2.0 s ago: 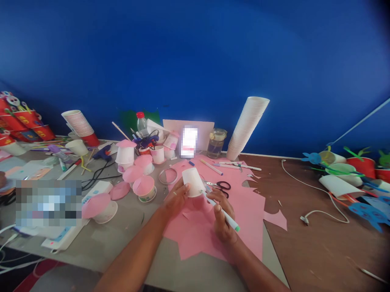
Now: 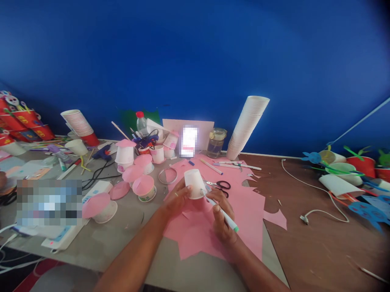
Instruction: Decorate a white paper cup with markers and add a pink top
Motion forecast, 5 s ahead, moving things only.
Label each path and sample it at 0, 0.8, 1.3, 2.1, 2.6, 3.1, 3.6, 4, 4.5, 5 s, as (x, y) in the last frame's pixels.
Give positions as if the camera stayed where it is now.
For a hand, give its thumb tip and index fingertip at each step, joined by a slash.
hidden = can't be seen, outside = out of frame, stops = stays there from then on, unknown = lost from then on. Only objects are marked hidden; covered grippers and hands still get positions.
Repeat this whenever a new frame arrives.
white marker with green end: (223, 213) (223, 214) (220, 204) (213, 206) (213, 208) (221, 208) (224, 208) (223, 207) stops
left hand: (192, 186)/(197, 176) (192, 185)/(197, 176) (189, 182)/(193, 172) (190, 180)/(193, 184) (190, 182)/(197, 188) (191, 185)/(196, 187) (194, 186)/(200, 183) stops
right hand: (217, 206)/(206, 198) (218, 206)/(206, 199) (215, 200)/(213, 186) (206, 202)/(207, 189) (205, 204)/(207, 190) (216, 206)/(212, 190) (219, 201)/(213, 191) (214, 199)/(211, 194) stops

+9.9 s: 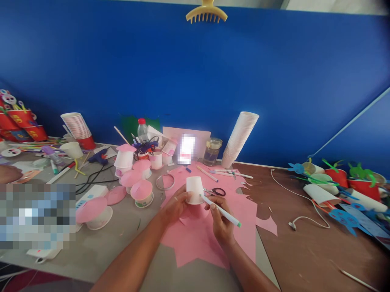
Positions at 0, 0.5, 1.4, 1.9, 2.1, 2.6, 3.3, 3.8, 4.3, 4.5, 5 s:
left hand: (192, 193)/(198, 187) (190, 189)/(195, 185) (193, 190)/(196, 186) (199, 198)/(198, 187) stops
right hand: (213, 203)/(208, 202) (219, 201)/(215, 192) (208, 204)/(205, 193) (212, 209)/(206, 198) stops

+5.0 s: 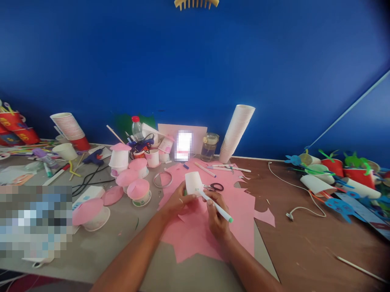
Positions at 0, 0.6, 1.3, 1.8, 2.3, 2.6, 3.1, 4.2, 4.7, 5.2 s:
white marker with green end: (216, 207) (218, 205) (212, 213) (205, 217) (210, 220) (214, 208) (222, 207) (218, 202) (218, 201) (219, 205)
left hand: (198, 195)/(196, 183) (191, 194)/(193, 186) (196, 194)/(197, 182) (195, 195)/(198, 184) (192, 195)/(196, 185) (192, 194)/(193, 185) (196, 197)/(198, 187) (197, 194)/(196, 183) (197, 193)/(194, 177) (193, 189)/(194, 189)
right hand: (210, 200)/(205, 195) (212, 200)/(212, 185) (203, 207)/(204, 190) (196, 214)/(195, 196) (201, 212)/(201, 196) (206, 204)/(212, 188) (215, 203)/(215, 187) (212, 197)/(213, 184) (212, 196)/(213, 184) (213, 200)/(213, 186)

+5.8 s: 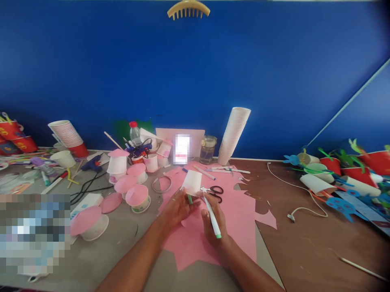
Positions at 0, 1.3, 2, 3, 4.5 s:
white paper cup: (192, 182) (182, 179) (185, 180) (181, 179) (180, 178)
white marker with green end: (212, 215) (217, 187) (207, 200) (199, 202) (197, 202)
green marker cap: (190, 199) (182, 195) (184, 195) (180, 194) (180, 193)
left hand: (187, 186)/(194, 188) (176, 179)/(184, 184) (181, 181)/(188, 183) (177, 182)/(183, 183) (176, 180)/(181, 183)
right hand: (205, 210)/(203, 194) (207, 180)/(208, 172) (199, 192)/(194, 186) (194, 197)/(188, 189) (190, 195)/(187, 191)

